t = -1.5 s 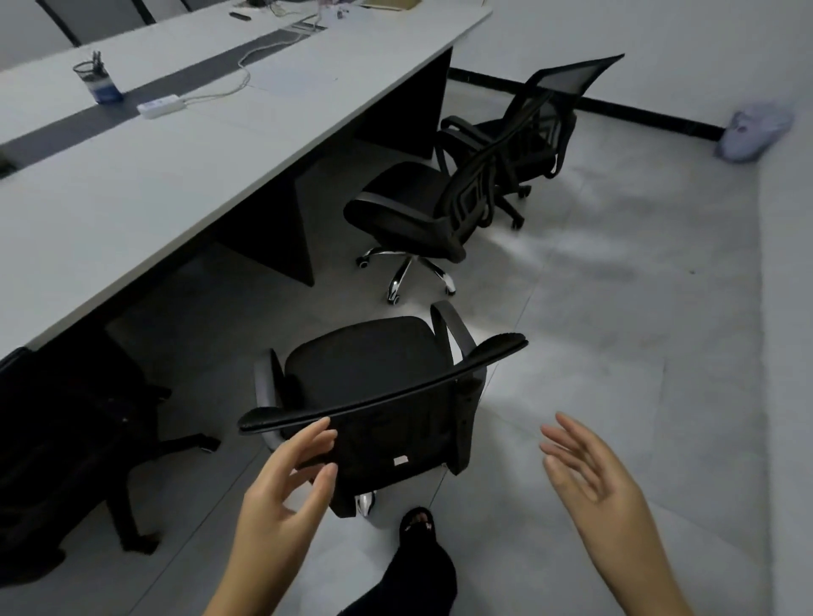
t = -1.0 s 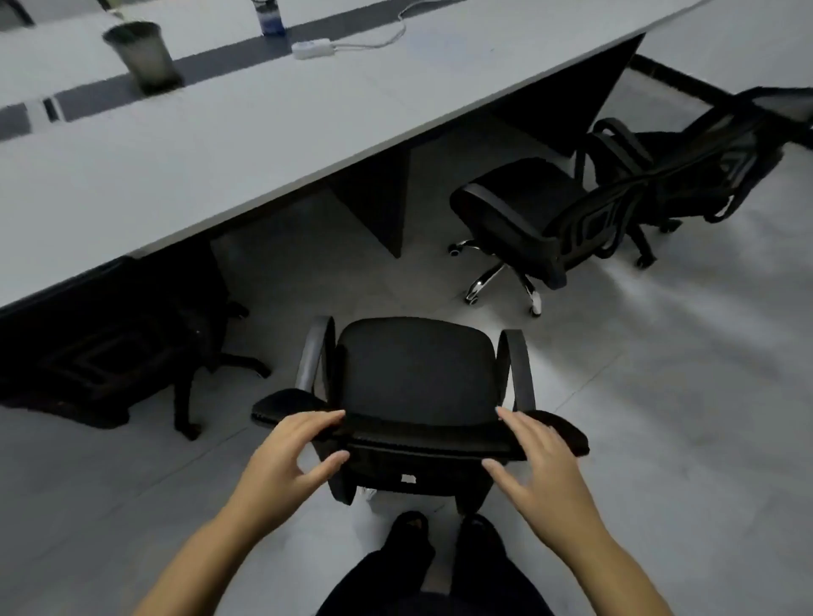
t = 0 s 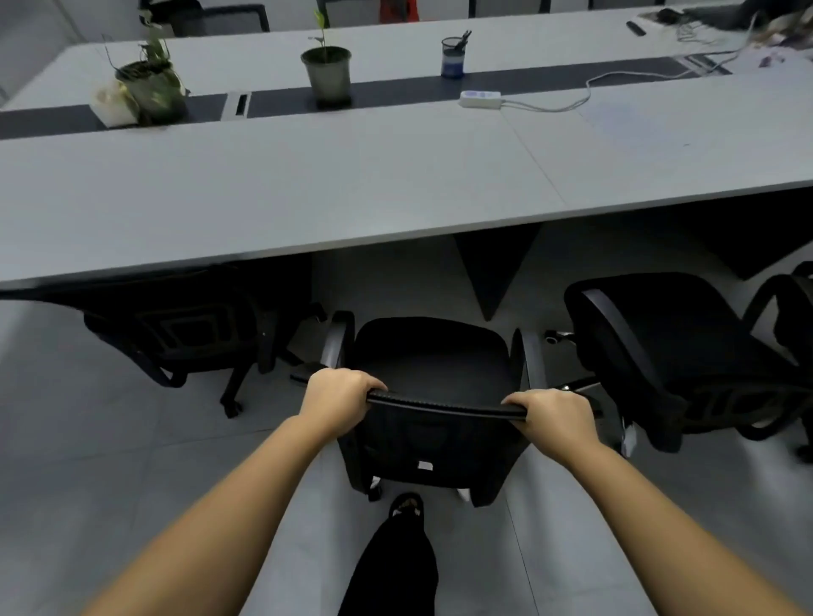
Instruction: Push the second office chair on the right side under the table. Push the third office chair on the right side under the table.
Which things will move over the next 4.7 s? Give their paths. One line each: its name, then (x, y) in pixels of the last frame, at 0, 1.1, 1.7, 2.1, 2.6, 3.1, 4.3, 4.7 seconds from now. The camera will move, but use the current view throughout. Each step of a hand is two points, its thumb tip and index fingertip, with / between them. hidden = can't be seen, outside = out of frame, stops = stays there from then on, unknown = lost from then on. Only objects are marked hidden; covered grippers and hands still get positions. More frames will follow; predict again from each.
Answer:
black office chair with white tag: (427, 406) (421, 301) (416, 297) (443, 293) stops
left hand: (372, 386)/(391, 379) (377, 237)/(387, 240) (369, 237)/(378, 241) (404, 215)/(402, 197) (435, 283)/(443, 237) (646, 337)/(661, 298) outside outside
right hand: (510, 408)/(499, 400) (476, 222)/(469, 228) (468, 224)/(458, 219) (481, 201)/(475, 173) (583, 293)/(592, 256) outside outside outside

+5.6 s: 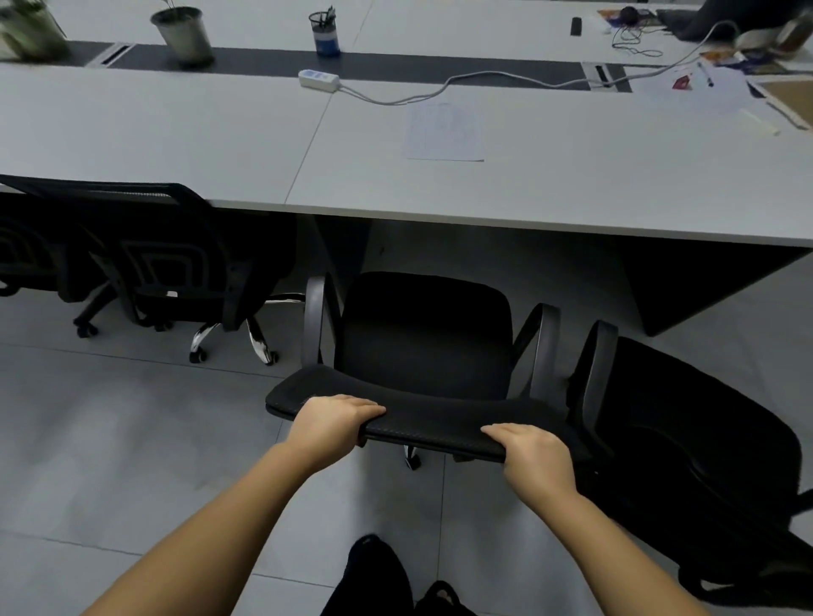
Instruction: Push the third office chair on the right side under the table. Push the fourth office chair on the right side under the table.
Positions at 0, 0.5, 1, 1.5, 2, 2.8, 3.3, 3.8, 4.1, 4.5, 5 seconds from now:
black mesh office chair: (426, 375) (426, 337) (445, 301) (432, 284) (433, 282) (436, 274) stops
black mesh office chair: (699, 470) (699, 470) (699, 470) (699, 470) (699, 470) (699, 470) (699, 470) (699, 470) (699, 470) (699, 470) (651, 452)
left hand: (343, 449)/(376, 423) (357, 340)/(383, 326) (387, 262)/(410, 249) (388, 223)/(406, 215) (390, 242)/(403, 228) (378, 275)/(390, 239) (544, 378)/(569, 344) outside outside outside (786, 523)/outside
right hand: (512, 490)/(484, 452) (493, 414)/(466, 378) (508, 272)/(482, 259) (496, 229)/(472, 222) (489, 249)/(477, 228) (525, 312)/(545, 279) (779, 550)/outside outside outside outside outside

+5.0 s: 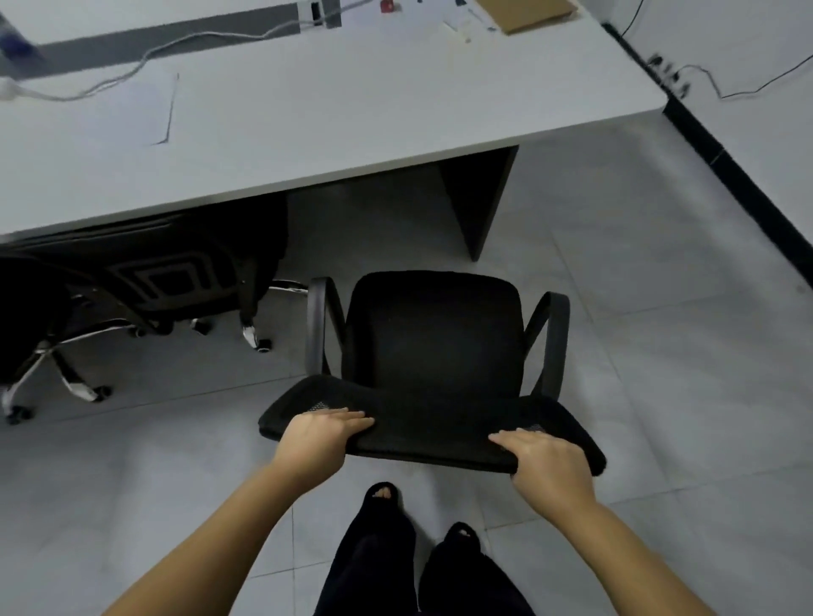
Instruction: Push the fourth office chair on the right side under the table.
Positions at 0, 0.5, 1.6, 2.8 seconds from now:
black mesh office chair: (434, 375) (439, 307) (415, 277) (407, 228)
left hand: (341, 432)/(377, 409) (380, 325)/(406, 307) (349, 257)/(373, 242) (348, 166)/(363, 155)
right hand: (521, 490)/(493, 455) (529, 322)/(500, 317) (494, 278)/(468, 259) (464, 157)/(441, 153)

